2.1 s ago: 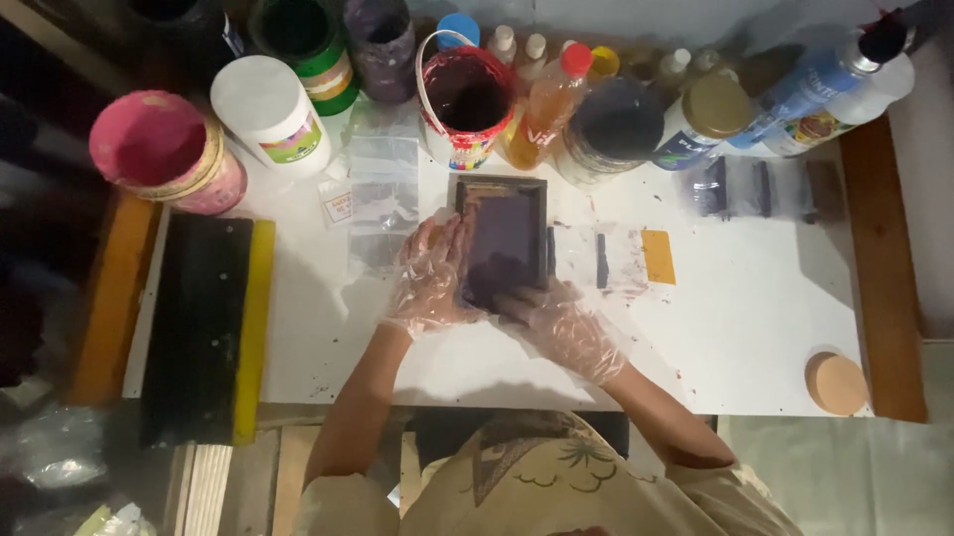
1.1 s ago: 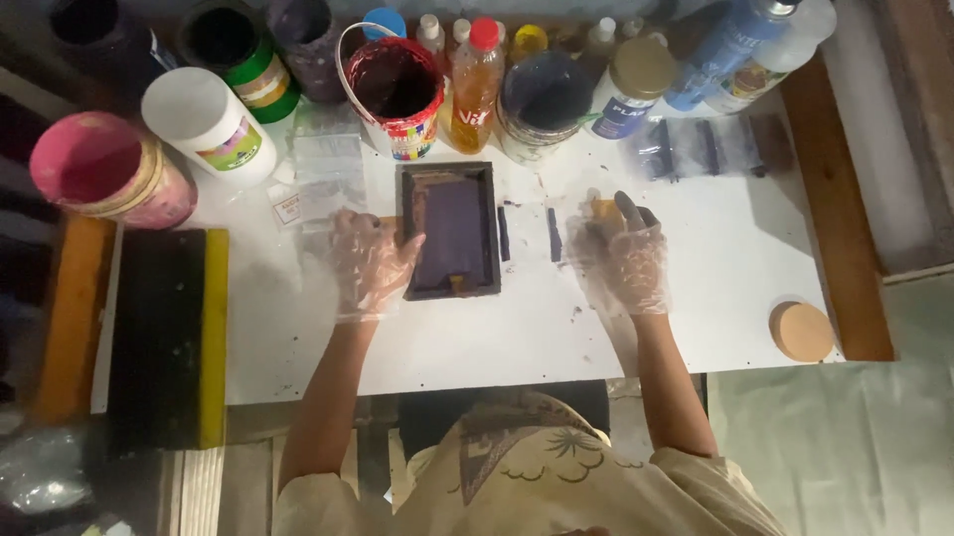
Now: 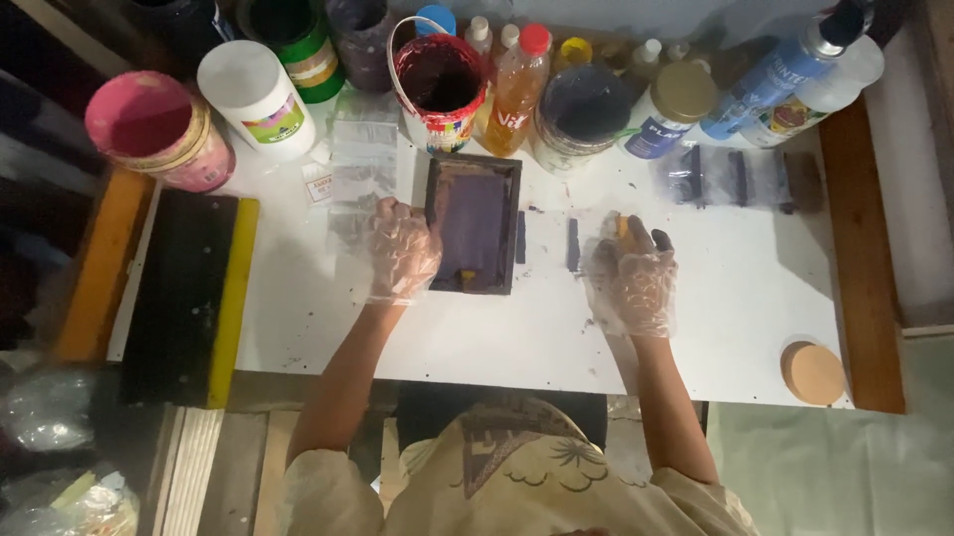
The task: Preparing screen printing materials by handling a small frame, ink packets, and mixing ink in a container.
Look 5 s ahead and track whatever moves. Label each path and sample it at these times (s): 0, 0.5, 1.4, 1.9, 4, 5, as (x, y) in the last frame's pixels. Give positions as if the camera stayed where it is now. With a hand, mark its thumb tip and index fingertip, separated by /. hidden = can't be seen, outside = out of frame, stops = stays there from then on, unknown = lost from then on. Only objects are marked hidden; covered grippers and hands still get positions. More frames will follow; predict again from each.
small dark screen printing frame: (471, 225) (467, 221) (402, 224) (396, 227) (241, 327) (231, 322)
left hand: (432, 227)/(418, 234) (421, 225)/(409, 229) (363, 222)/(341, 219) (351, 228)/(337, 227) (122, 341)/(85, 353) (406, 187)/(414, 170)
right hand: (600, 246)/(617, 232) (600, 248)/(615, 229) (607, 249)/(614, 241) (638, 233)/(637, 221) (315, 333)/(312, 330) (649, 192)/(642, 202)

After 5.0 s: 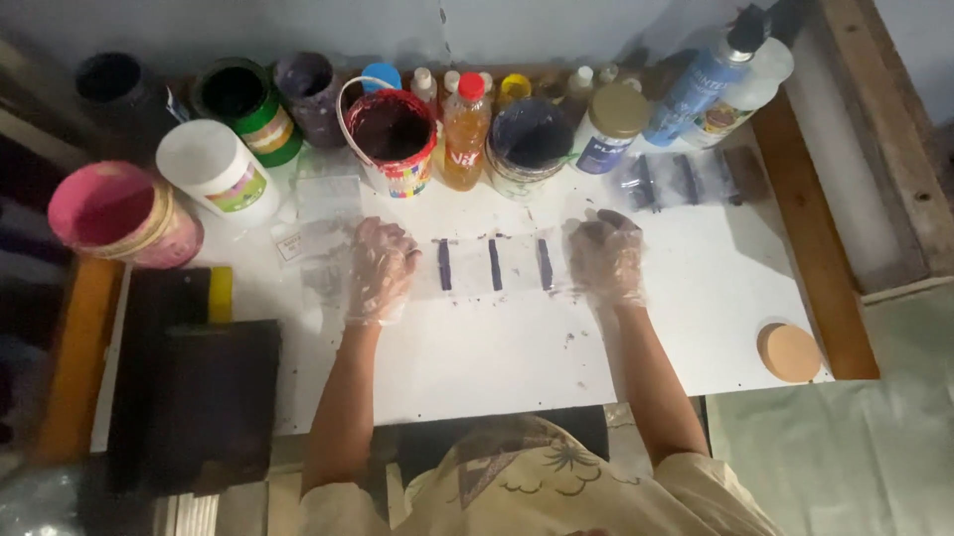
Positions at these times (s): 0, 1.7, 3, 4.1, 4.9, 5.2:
clear plastic strip with three dark stripes: (495, 264) (487, 262) (494, 257) (599, 242) (490, 258) (491, 261)
left hand: (369, 242)/(374, 225) (410, 253)/(403, 249) (417, 241)/(404, 240) (522, 214)/(519, 208) (404, 245)/(399, 243) (411, 247)/(407, 246)
right hand: (599, 213)/(593, 224) (587, 222)/(585, 213) (575, 225)/(583, 212) (701, 226)/(707, 213) (574, 233)/(577, 216) (570, 239)/(573, 232)

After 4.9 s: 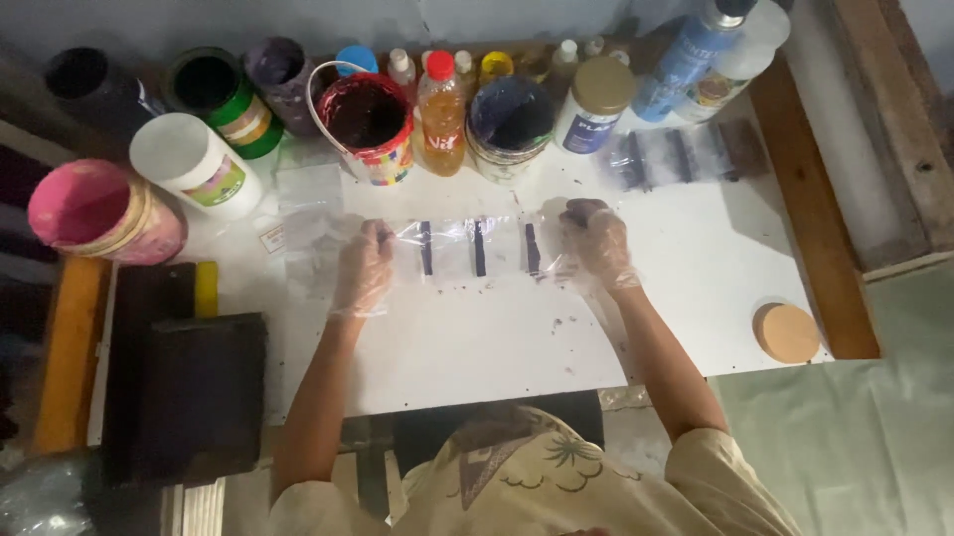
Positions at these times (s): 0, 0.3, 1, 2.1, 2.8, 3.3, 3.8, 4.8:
left hand: (391, 236)/(386, 234) (396, 238)/(392, 237) (394, 238)/(391, 235) (396, 239)/(398, 224) (395, 235)/(396, 232) (401, 240)/(396, 231) (405, 249)/(400, 244) (408, 243)/(406, 239)
right hand: (563, 219)/(567, 201) (560, 226)/(564, 217) (554, 227)/(558, 218) (576, 210)/(579, 208) (565, 214)/(567, 204) (561, 226)/(564, 214) (557, 226)/(555, 214) (560, 232)/(562, 224)

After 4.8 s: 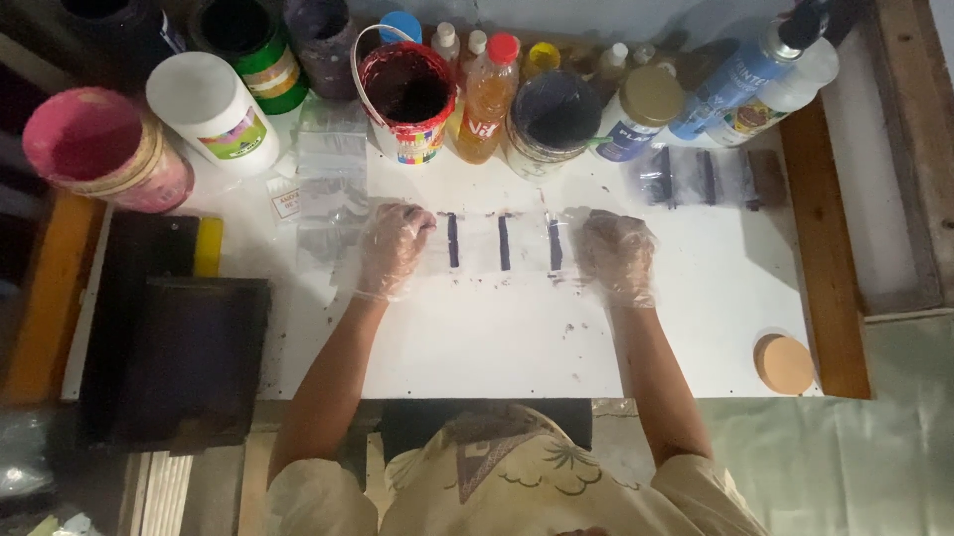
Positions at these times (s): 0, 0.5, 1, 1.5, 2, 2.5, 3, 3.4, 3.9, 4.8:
clear plastic strip with three dark stripes: (504, 243) (504, 242) (507, 241) (510, 237) (507, 242) (506, 251) (504, 253) (510, 255) (527, 321) (670, 366)
left hand: (432, 228)/(430, 223) (422, 225)/(424, 214) (435, 229)/(425, 222) (434, 220)/(431, 213) (437, 223)/(426, 205) (503, 211)/(506, 201) (530, 203)/(525, 203) (548, 202)/(534, 178) (542, 204)/(529, 180) (513, 234)/(523, 216)
right hand: (585, 236)/(587, 228) (591, 229)/(595, 223) (586, 226)/(589, 217) (591, 227)/(592, 221) (590, 231)/(589, 226) (573, 261)/(566, 260) (577, 255)/(575, 251) (573, 301)/(569, 292) (586, 395)/(581, 397) (884, 450)/(838, 431)

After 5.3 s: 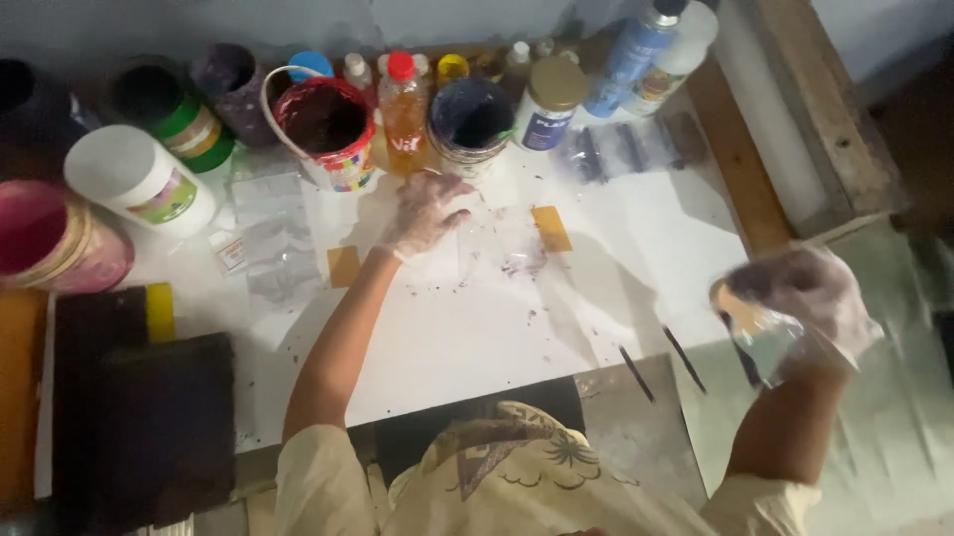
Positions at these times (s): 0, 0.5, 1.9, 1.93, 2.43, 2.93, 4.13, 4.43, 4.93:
clear plastic strip with three dark stripes: (684, 359) (690, 256) (687, 142) (680, 139) (637, 144) (628, 145) stops
ink-smudged clear plastic sheet: (477, 249) (536, 259) (518, 251) stops
left hand: (470, 214)/(471, 193) (562, 252)/(580, 202) (607, 163)/(605, 158) (601, 158)/(600, 153) (578, 143)/(572, 155) (570, 138)/(566, 133) (576, 157)/(560, 157) (511, 199)/(504, 193) (527, 243)/(515, 223)
right hand: (785, 312)/(767, 301) (734, 220)/(722, 207) (819, 88)/(816, 84) (811, 85)/(804, 82) (737, 101)/(731, 94) (709, 96)/(730, 95) (723, 83)/(731, 75) (700, 147)/(695, 149) (593, 229)/(596, 227)

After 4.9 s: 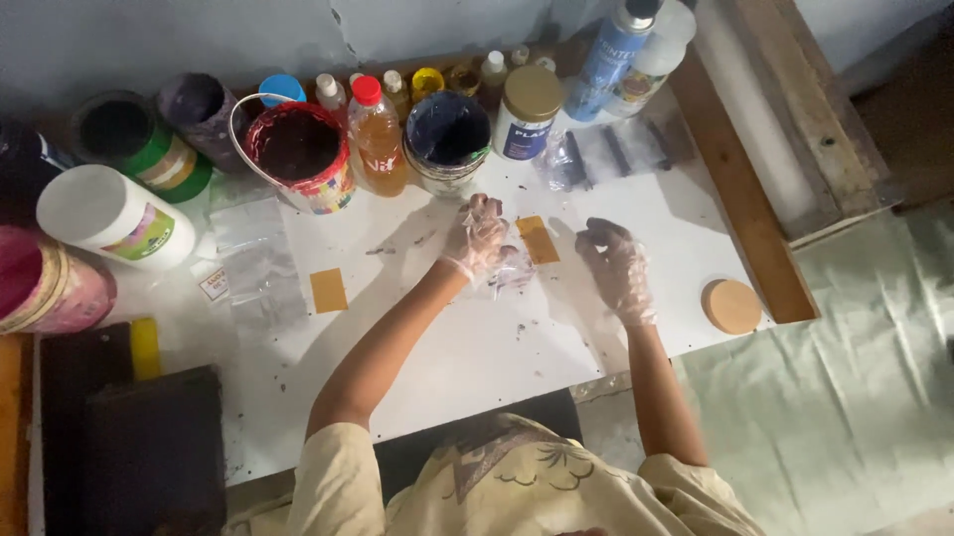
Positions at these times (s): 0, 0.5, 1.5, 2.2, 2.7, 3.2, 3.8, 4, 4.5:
ink-smudged clear plastic sheet: (504, 265) (493, 274) (402, 284) (429, 277) (440, 270) stops
left hand: (512, 252)/(500, 233) (486, 241)/(479, 234) (350, 288)/(339, 270) (381, 327)/(364, 296) (390, 299)/(355, 265) (369, 292)/(327, 257) (331, 294)/(305, 258) (320, 280)/(304, 256) (419, 273)/(412, 272)
right hand: (576, 237)/(579, 234) (540, 265)/(546, 254) (440, 267)/(438, 250) (506, 253)/(509, 230) (496, 245)/(505, 231) (504, 239)/(521, 219) (543, 230)/(547, 213) (544, 220)/(541, 209) (439, 268)/(443, 269)

